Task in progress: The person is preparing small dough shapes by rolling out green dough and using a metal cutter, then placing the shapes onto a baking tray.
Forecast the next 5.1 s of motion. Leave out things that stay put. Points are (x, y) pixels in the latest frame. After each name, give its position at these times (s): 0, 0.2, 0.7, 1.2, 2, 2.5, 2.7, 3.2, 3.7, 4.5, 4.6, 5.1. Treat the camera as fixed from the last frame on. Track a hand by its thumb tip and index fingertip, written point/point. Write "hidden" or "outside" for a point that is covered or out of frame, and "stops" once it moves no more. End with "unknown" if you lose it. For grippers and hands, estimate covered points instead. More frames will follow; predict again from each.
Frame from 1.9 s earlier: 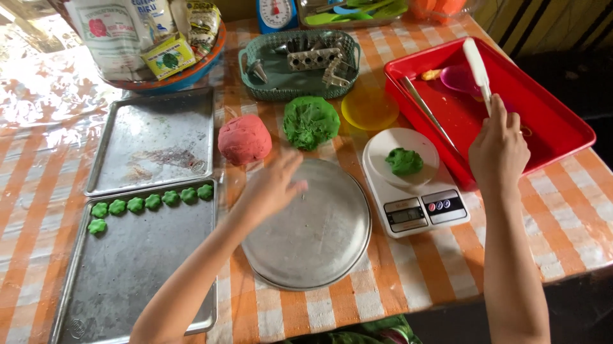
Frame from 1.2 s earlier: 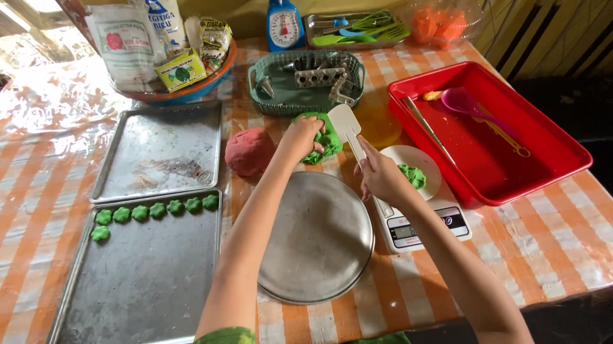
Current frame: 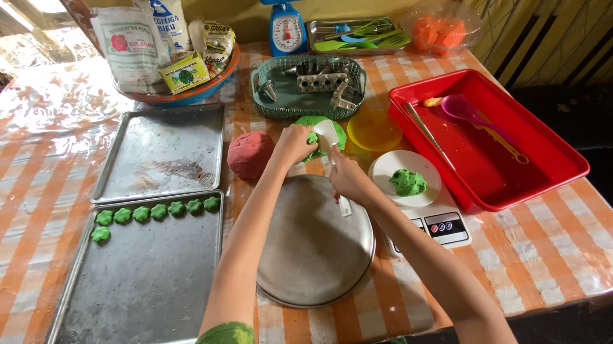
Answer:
white spatula: (334, 161) (328, 158) (329, 156) (343, 140) (474, 120) (469, 139) (467, 139) (509, 140) (472, 171) stops
green dough portion: (408, 183) (408, 183) (408, 183) (408, 183) (408, 183) (408, 183) (408, 183) (408, 183) (408, 183) (396, 164) (382, 168) (303, 230)
small green dough piece: hidden hidden hidden (320, 76) (396, 163) (396, 163) (396, 163) (396, 163) (396, 163) hidden hidden hidden
left hand: (315, 144)/(309, 138) (316, 144)/(310, 139) (307, 125)/(308, 122) (331, 81)/(328, 74) (393, 146)/(398, 148) (294, 209)/(298, 213) (282, 209)/(276, 221) (297, 208)/(296, 216) (405, 207)/(391, 150) (392, 147)/(394, 138) (377, 150)/(379, 139) (281, 192)/(310, 186)
right hand: (331, 172)/(333, 151) (328, 166)/(329, 146) (335, 174)/(330, 142) (339, 163)/(340, 124) (473, 144)/(489, 114) (468, 148)/(481, 124) (468, 147)/(481, 123) (498, 153)/(519, 124) (465, 171)/(473, 163) (411, 147)/(395, 132) (396, 147)/(376, 130) (315, 202)/(306, 186)

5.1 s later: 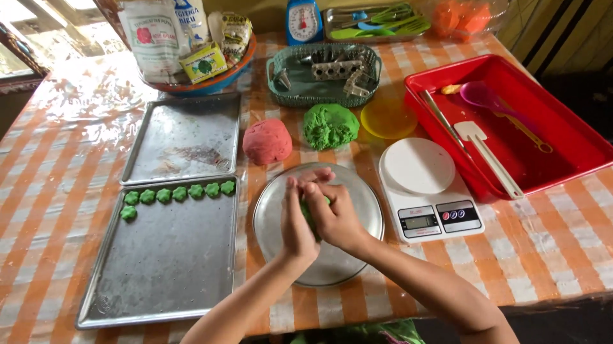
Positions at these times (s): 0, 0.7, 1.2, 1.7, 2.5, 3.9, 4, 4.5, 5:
green dough portion: (311, 210) (304, 235) (303, 208) (324, 234) (321, 230) (319, 224) (322, 232) (337, 237) (311, 215)
left hand: (290, 174)/(319, 169) (284, 202)/(300, 199) (284, 175)/(304, 179) (327, 209)/(317, 215) (296, 195)/(308, 173) (307, 196)/(327, 198) (315, 200)/(335, 201) (345, 218)/(353, 231) (287, 192)/(309, 208)
right hand: (323, 183)/(314, 168) (302, 210)/(305, 230) (299, 218)/(296, 192) (335, 174)/(327, 215) (318, 188)/(306, 172) (320, 196)/(323, 217) (321, 198)/(326, 226) (365, 162)/(354, 174) (319, 209)/(316, 201)

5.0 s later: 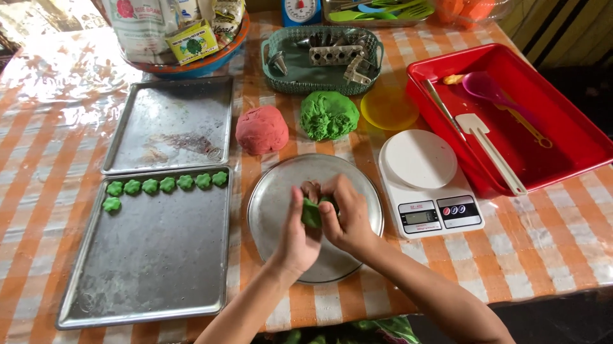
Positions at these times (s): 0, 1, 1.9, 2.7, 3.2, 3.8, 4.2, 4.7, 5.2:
green dough portion: (313, 212) (338, 216) (317, 215) (309, 204) (305, 198) (305, 204) (327, 222) stops
left hand: (289, 188)/(312, 205) (339, 234)/(333, 187) (345, 212)/(341, 192) (324, 189)/(334, 181) (284, 174)/(300, 176) (286, 178)/(316, 183) (366, 238)/(349, 212) (294, 180)/(314, 196) (300, 195)/(316, 173)
right hand: (323, 206)/(318, 196) (357, 176)/(352, 205) (329, 180)/(304, 164) (316, 203)/(315, 208) (309, 221)/(302, 178) (306, 216)/(305, 204) (320, 225)/(327, 192) (295, 254)/(282, 204) (305, 223)/(317, 236)

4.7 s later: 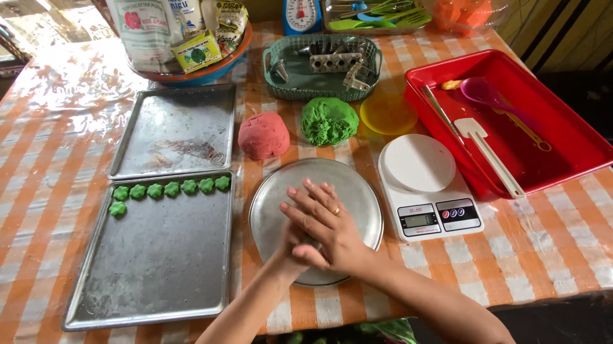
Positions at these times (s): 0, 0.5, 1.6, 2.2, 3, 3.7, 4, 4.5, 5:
green dough portion: (323, 225) (321, 227) (326, 204) (332, 193) hidden hidden (326, 200) (320, 212) (323, 220)
left hand: (292, 183)/(311, 198) (298, 198)/(314, 177) (317, 264)/(280, 218) (317, 263)/(281, 217) (315, 261)/(280, 215) (314, 261)/(280, 215) (322, 270)/(284, 215) (325, 279)/(287, 219) (324, 276)/(286, 219)
right hand: (293, 254)/(280, 206) (302, 225)/(315, 238) (307, 191)/(305, 181) (309, 159)/(317, 134) (253, 206)/(257, 171) (285, 256)/(281, 216) (312, 182)/(312, 156) (317, 218)/(310, 185) (324, 229)/(316, 192)

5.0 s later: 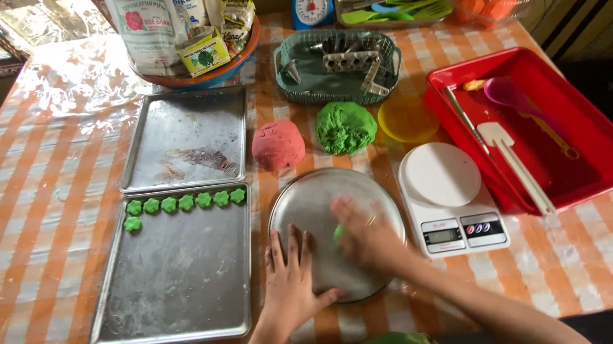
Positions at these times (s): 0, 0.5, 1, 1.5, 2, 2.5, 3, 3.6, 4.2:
green dough portion: (343, 235) (345, 229) hidden hidden hidden (328, 213) (332, 223) (336, 237) (334, 233)
right hand: (343, 243)/(335, 207) (347, 230)/(341, 201) (321, 240)/(314, 207) (312, 236)/(306, 206) (303, 250)/(297, 222) (316, 216)/(317, 205) (293, 216)/(292, 193) (293, 212)/(284, 194) (421, 138)/(407, 127)

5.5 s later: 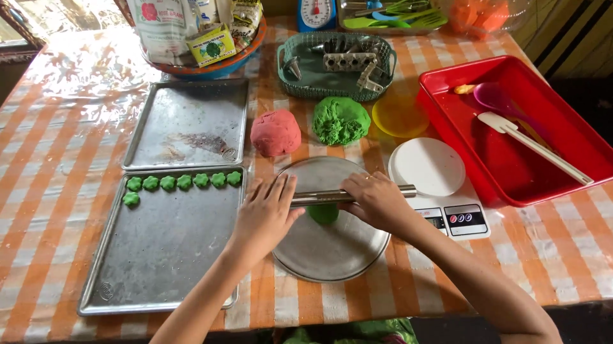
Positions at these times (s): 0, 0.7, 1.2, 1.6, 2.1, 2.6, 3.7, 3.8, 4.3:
metal rolling pin: (335, 196) (329, 207) (329, 212) (328, 197) (326, 189) (327, 204) (328, 223) (328, 220) (326, 202)
left hand: (305, 211)/(295, 177) (290, 222)/(299, 204) (319, 233)/(297, 201) (314, 201)/(296, 188) (309, 177)/(300, 172) (311, 220)/(301, 186) (328, 278)/(306, 217) (326, 263)/(300, 206) (310, 198)/(295, 189)
right hand: (340, 208)/(345, 191) (351, 212)/(346, 193) (347, 224)/(349, 198) (335, 188)/(342, 186) (337, 175)/(347, 177) (341, 204)/(347, 190) (330, 251)/(342, 205) (328, 235)/(340, 197) (331, 189)/(344, 192)

